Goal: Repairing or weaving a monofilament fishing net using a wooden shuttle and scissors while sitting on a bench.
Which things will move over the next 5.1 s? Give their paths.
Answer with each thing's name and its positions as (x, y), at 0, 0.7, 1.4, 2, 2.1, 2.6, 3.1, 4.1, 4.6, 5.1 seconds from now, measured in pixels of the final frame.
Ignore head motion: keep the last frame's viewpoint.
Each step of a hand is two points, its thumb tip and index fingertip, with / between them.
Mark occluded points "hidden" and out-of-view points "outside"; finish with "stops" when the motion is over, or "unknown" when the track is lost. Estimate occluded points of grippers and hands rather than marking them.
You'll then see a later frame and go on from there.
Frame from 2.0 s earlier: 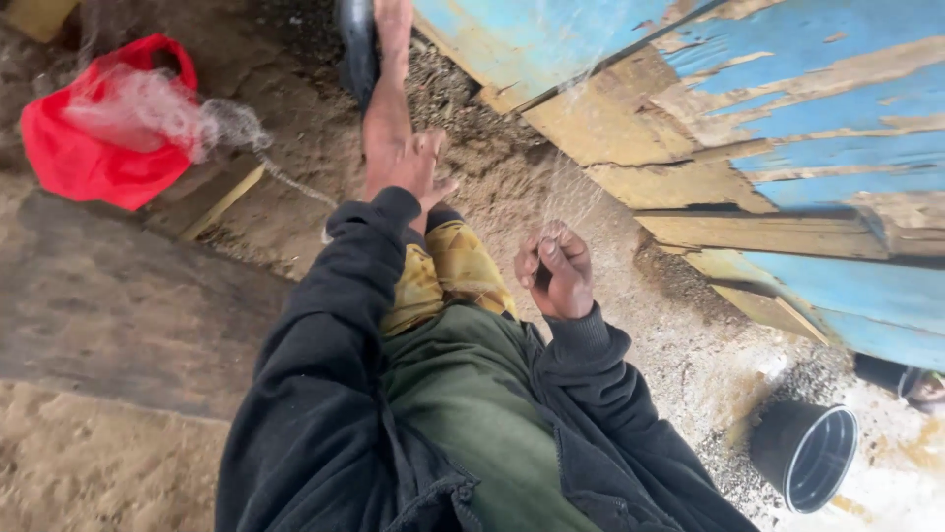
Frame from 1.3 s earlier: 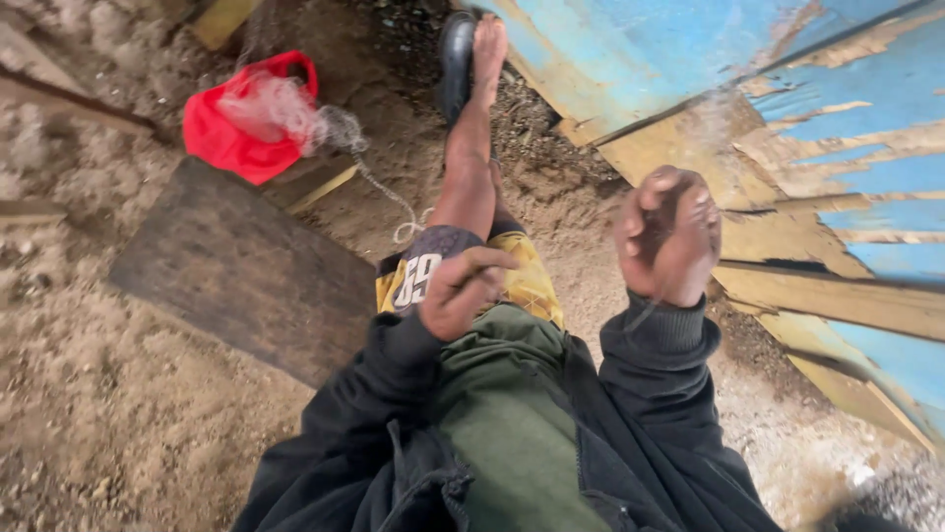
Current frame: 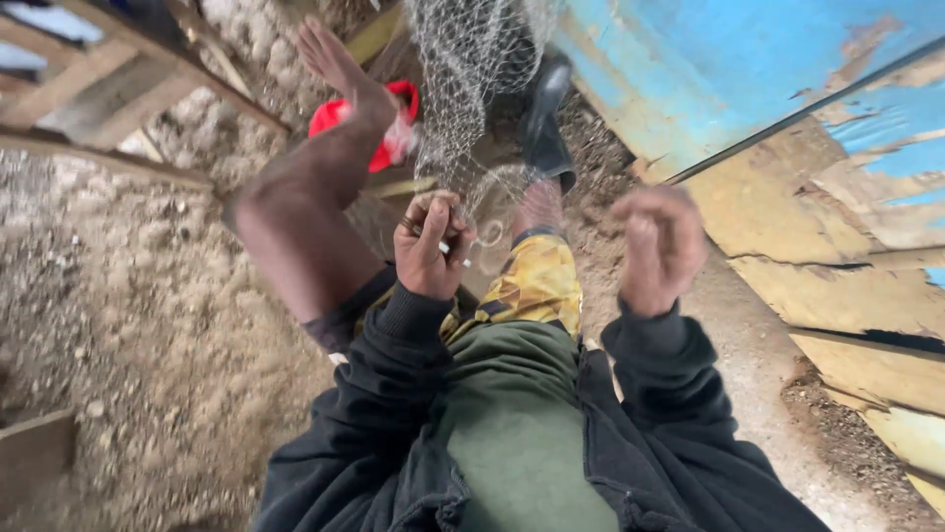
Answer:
monofilament fishing net: (470, 66) (502, 78) (516, 116) (548, 59) (544, 55) (517, 89) (506, 106) (486, 111) (501, 124) (483, 119)
wooden netting shuttle: (439, 242) (437, 162) (441, 77) (466, 43) (464, 53) (426, 105) (406, 112) (370, 98) (374, 107) (365, 109)
left hand: (439, 202)/(452, 201) (469, 144)/(473, 150) (473, 111)/(455, 116) (483, 83)/(487, 89) (482, 92)/(493, 96) (450, 127)/(447, 125) (437, 140)/(441, 145) (407, 112)/(402, 120) (410, 121)/(405, 136) (403, 122)/(400, 145)
right hand: (633, 217)/(625, 204) (545, 114)/(530, 109) (569, 136)/(561, 130) (617, 99)/(601, 99) (593, 106)/(582, 113) (573, 157)/(562, 160) (597, 163)/(585, 168) (508, 192)/(510, 189) (540, 205)/(530, 204) (536, 216)/(532, 194)

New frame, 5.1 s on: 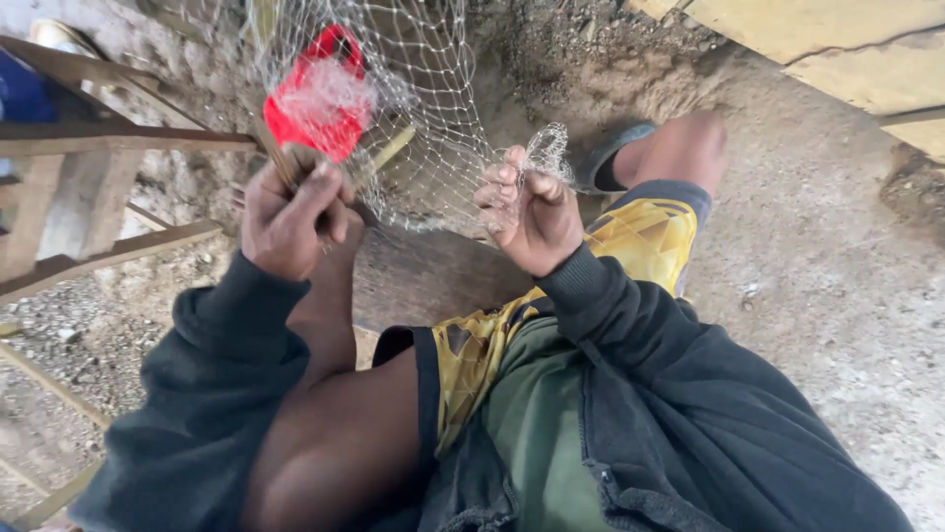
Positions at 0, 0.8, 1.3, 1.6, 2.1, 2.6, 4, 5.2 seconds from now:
monofilament fishing net: (421, 103) (423, 105) (427, 89) (422, 85) (403, 75) (388, 89) (405, 65) (429, 92)
wooden netting shuttle: (283, 167) (298, 178) (309, 176) (314, 169) (319, 166) (307, 171) (305, 164) (426, 198)
left hand: (332, 159)/(344, 184) (337, 179)/(344, 201) (341, 179)/(343, 198) (343, 172)/(346, 189) (343, 172)/(347, 187) (333, 174)/(336, 192) (338, 173)/(337, 186) (411, 212)/(412, 202)
right hand: (530, 183)/(516, 158) (539, 151)/(517, 160) (547, 127)/(524, 148) (535, 135)/(509, 156) (516, 159)/(492, 182) (501, 162)/(483, 182) (458, 234)/(450, 216) (433, 193)/(431, 163)

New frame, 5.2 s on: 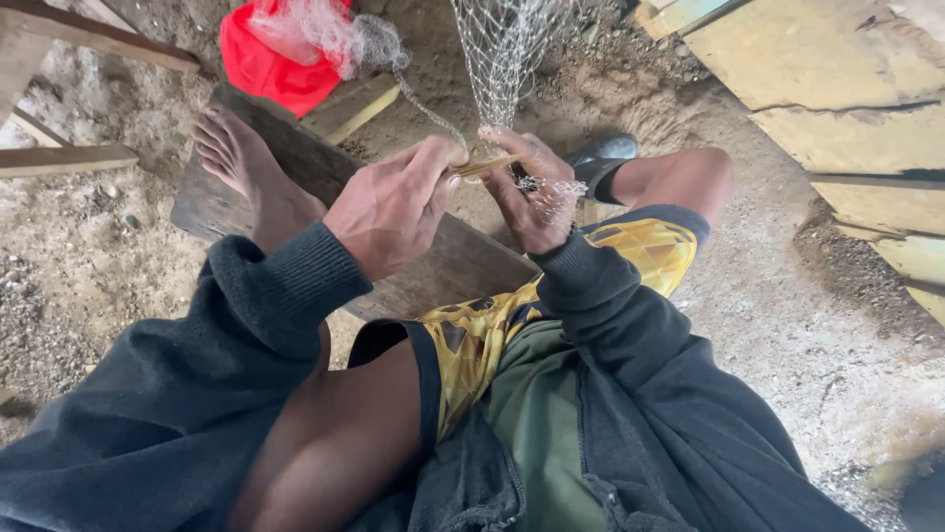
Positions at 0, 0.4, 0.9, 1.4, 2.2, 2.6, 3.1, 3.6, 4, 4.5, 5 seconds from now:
monofilament fishing net: (502, 52) outside outside (540, 33) (541, 10) (530, 17) (549, 50) (532, 64) (552, 42) (535, 60) (482, 68)
wooden netting shuttle: (472, 168) (506, 152) (288, 105) (267, 70) (534, 225) (434, 173) (444, 179) (456, 186) (489, 130) (511, 349) (347, 334)
left hand: (453, 181)/(455, 171) (512, 188)/(525, 96) (335, 113)/(368, 159) (397, 127)/(417, 129) (490, 220)/(544, 194) (439, 216)/(460, 210) (406, 191)/(398, 149) (528, 220)/(548, 227) (570, 178)/(594, 192) (507, 342)/(558, 306) (347, 332)/(397, 302)
right hand: (478, 164)/(484, 132) (468, 160)/(467, 149) (510, 150)/(501, 126) (553, 176)/(539, 147) (536, 182)/(539, 157) (533, 165)/(529, 157) (544, 163)/(547, 153) (533, 160)/(528, 156) (534, 166)/(527, 156) (533, 156)/(529, 145) (488, 174)/(497, 156)

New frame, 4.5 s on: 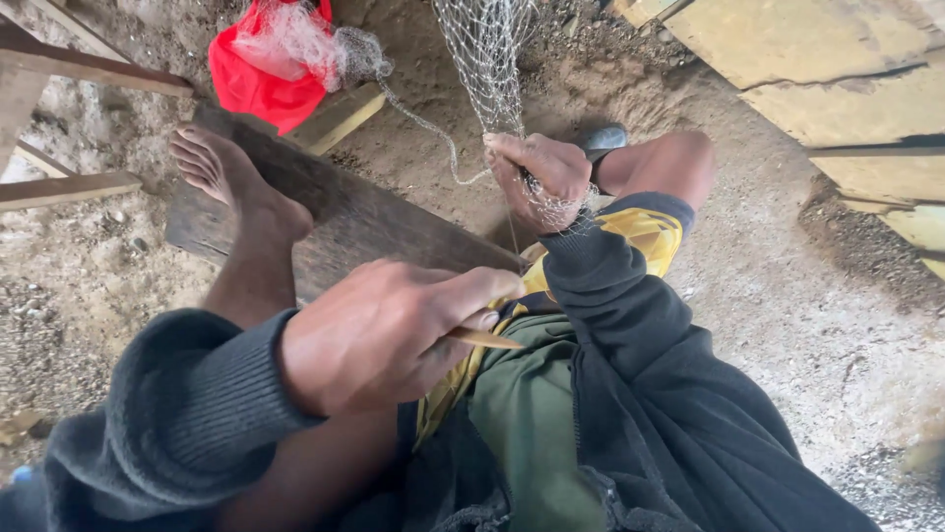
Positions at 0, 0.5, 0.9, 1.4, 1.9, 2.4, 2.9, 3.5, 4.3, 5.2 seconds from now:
monofilament fishing net: (487, 52) (438, 65) (419, 73) (415, 76) (471, 70) (538, 38) (621, 83) (694, 29) (635, 36) (666, 76)
wooden netting shuttle: (472, 337) (319, 333) (336, 318) (350, 305) (504, 365) (557, 346) (687, 410) (680, 396) outside (782, 514)
left hand: (469, 330)/(517, 291) (320, 331)/(369, 299) (349, 309)/(360, 305) (345, 303)/(363, 298) (486, 347)/(512, 330) (545, 313)/(560, 306) (693, 379)/(734, 365) (705, 386)/(757, 381) (692, 520)/outside (783, 475)/(850, 491)
right hand: (497, 147)/(490, 137) (455, 169)/(461, 149) (454, 162)/(444, 157) (445, 169)/(437, 164) (473, 162)/(469, 154) (535, 165)/(536, 158) (705, 206)/(694, 196) outside (752, 329)/(742, 276) (716, 319)/(708, 306)

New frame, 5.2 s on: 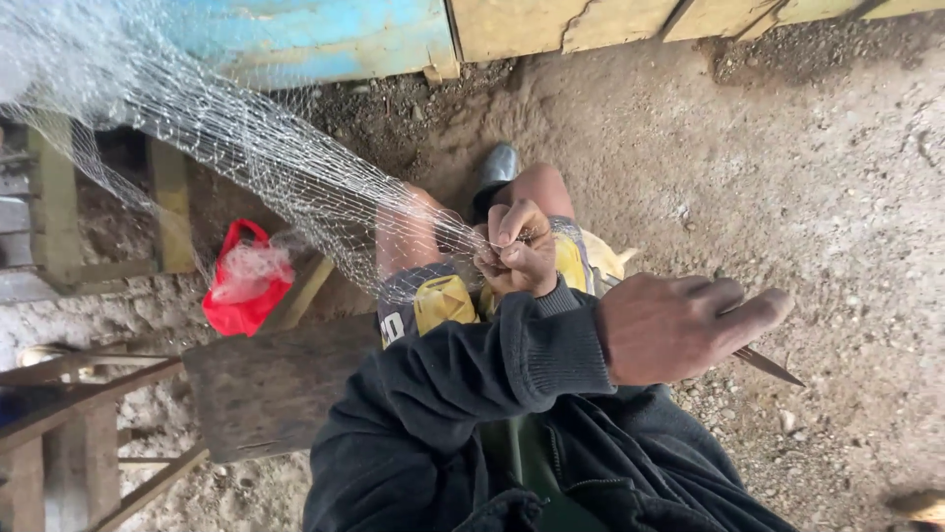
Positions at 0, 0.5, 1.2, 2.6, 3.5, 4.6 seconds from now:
monofilament fishing net: (288, 155) (319, 156) (307, 138) (276, 145) (307, 145) (307, 148)
wooden netting shuttle: (753, 359) (727, 353) hidden (351, 328) (564, 381) (624, 382)
left hand: (733, 322)/(781, 293) (719, 334)/(730, 302) (438, 256)/(446, 241) (349, 313)/(372, 320) (576, 351)/(584, 319) (614, 362)/(633, 322)
right hand: (507, 249)/(508, 243) (515, 228)/(499, 232) (513, 208)/(493, 208) (490, 223)/(462, 213) (476, 227)/(472, 227) (453, 260)/(458, 241)

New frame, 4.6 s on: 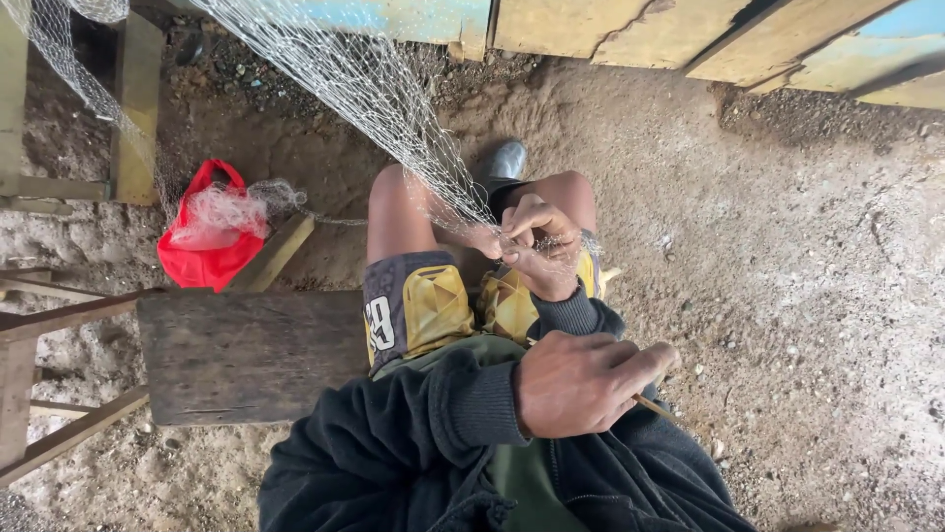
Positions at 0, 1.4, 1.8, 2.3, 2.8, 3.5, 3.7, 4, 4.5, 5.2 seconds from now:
monofilament fishing net: (369, 96) (365, 100) (377, 100) (399, 117) (401, 105) (366, 120) (373, 116) (353, 102) (254, 122) (291, 136)
wooden netting shuttle: (647, 403) (684, 416) (690, 427) (596, 375) (476, 304) (334, 292) (272, 294) (336, 266) (320, 293) (290, 288)
left hand: (637, 381)/(668, 346) (679, 385)/(690, 370) (685, 401)/(693, 384) (604, 381)/(613, 327) (474, 335)/(489, 314) (306, 313)/(317, 293) (254, 296)/(268, 279) (370, 273)/(371, 231) (301, 249)/(314, 250) (300, 248)/(316, 248)
right hand: (497, 251)/(508, 232) (503, 238)/(509, 239) (505, 238)/(507, 240) (546, 205)/(516, 210) (550, 205)/(526, 218) (432, 259)/(427, 237) (432, 253)/(429, 245) (436, 252)/(444, 247) (457, 154)/(436, 168) (477, 192)/(404, 208)

